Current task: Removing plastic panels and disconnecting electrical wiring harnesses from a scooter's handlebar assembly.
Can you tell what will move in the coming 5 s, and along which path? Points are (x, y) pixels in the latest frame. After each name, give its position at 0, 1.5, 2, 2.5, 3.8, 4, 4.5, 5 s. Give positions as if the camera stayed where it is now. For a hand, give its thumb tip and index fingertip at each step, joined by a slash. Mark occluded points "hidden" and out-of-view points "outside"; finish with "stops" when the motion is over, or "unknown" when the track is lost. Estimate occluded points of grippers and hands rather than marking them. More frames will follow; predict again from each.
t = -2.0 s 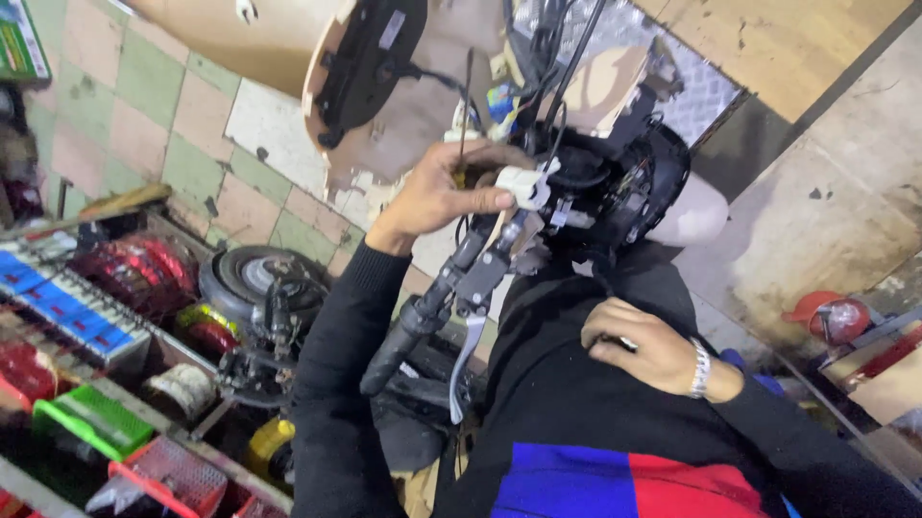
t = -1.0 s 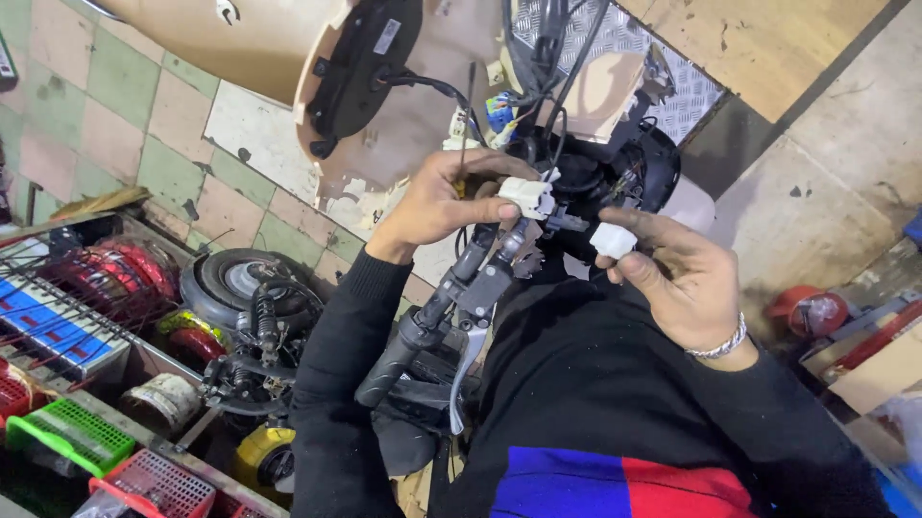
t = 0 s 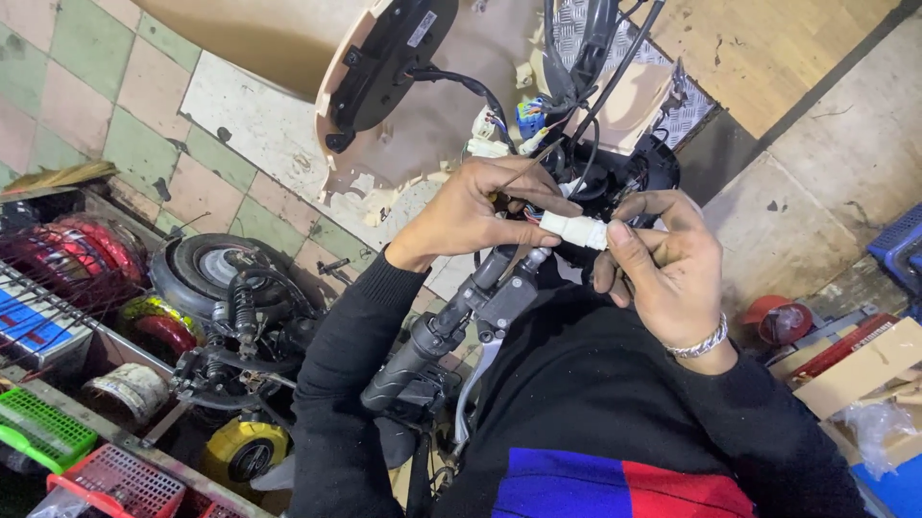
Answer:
long screwdriver with yellow and black handle: (530, 163) (539, 177) (483, 169) (516, 172) (571, 156) (565, 142) (584, 148) (495, 157)
black switch unit with cable and white plug: (602, 237) (592, 245) (571, 253) (586, 232) (633, 236) (622, 249) (592, 235) (594, 229)
white wiring harness socket with colored wires: (566, 227) (566, 223) (544, 223) (551, 207) (582, 193) (573, 204) (573, 222) (568, 211)
left hand: (562, 247)/(573, 204) (560, 209)/(573, 200) (530, 223)/(556, 193) (561, 226)/(556, 179) (592, 185)/(520, 212) (593, 186)/(543, 197) (603, 202)/(531, 206) (515, 192)/(516, 174)
right hand: (619, 225)/(617, 215) (583, 245)/(594, 226) (580, 257)/(566, 210) (596, 243)/(580, 196) (618, 211)/(598, 200) (605, 227)/(592, 226) (583, 239)/(585, 239) (582, 228)/(569, 216)

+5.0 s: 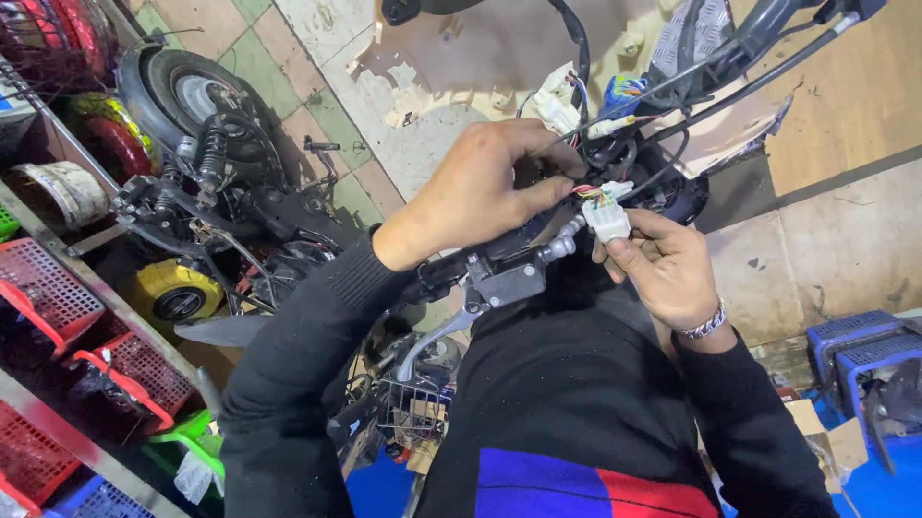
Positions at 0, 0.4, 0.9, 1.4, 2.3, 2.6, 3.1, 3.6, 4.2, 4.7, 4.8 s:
long screwdriver with yellow and black handle: (569, 137) (619, 148) (620, 157) (508, 264) hidden hidden hidden outside outside outside outside
black switch unit with cable and white plug: (617, 242) (615, 242) (619, 242) (654, 360) (181, 22) outside outside outside stops
white wiring harness socket with colored wires: (604, 216) (606, 221) (609, 220) (601, 171) (601, 171) (601, 171) (601, 171) hidden hidden hidden hidden
left hand: (573, 184)/(582, 164) (584, 207)/(590, 181) (589, 211)/(594, 186) (535, 264)/(542, 238) (167, 23)/(204, 24) outside outside outside outside outside outside
right hand: (609, 239)/(601, 220) (609, 241)/(601, 218) (614, 233)/(608, 214) (679, 382)/(636, 355) (178, 207)/(217, 124) (202, 133)/(221, 87) outside outside outside outside outside

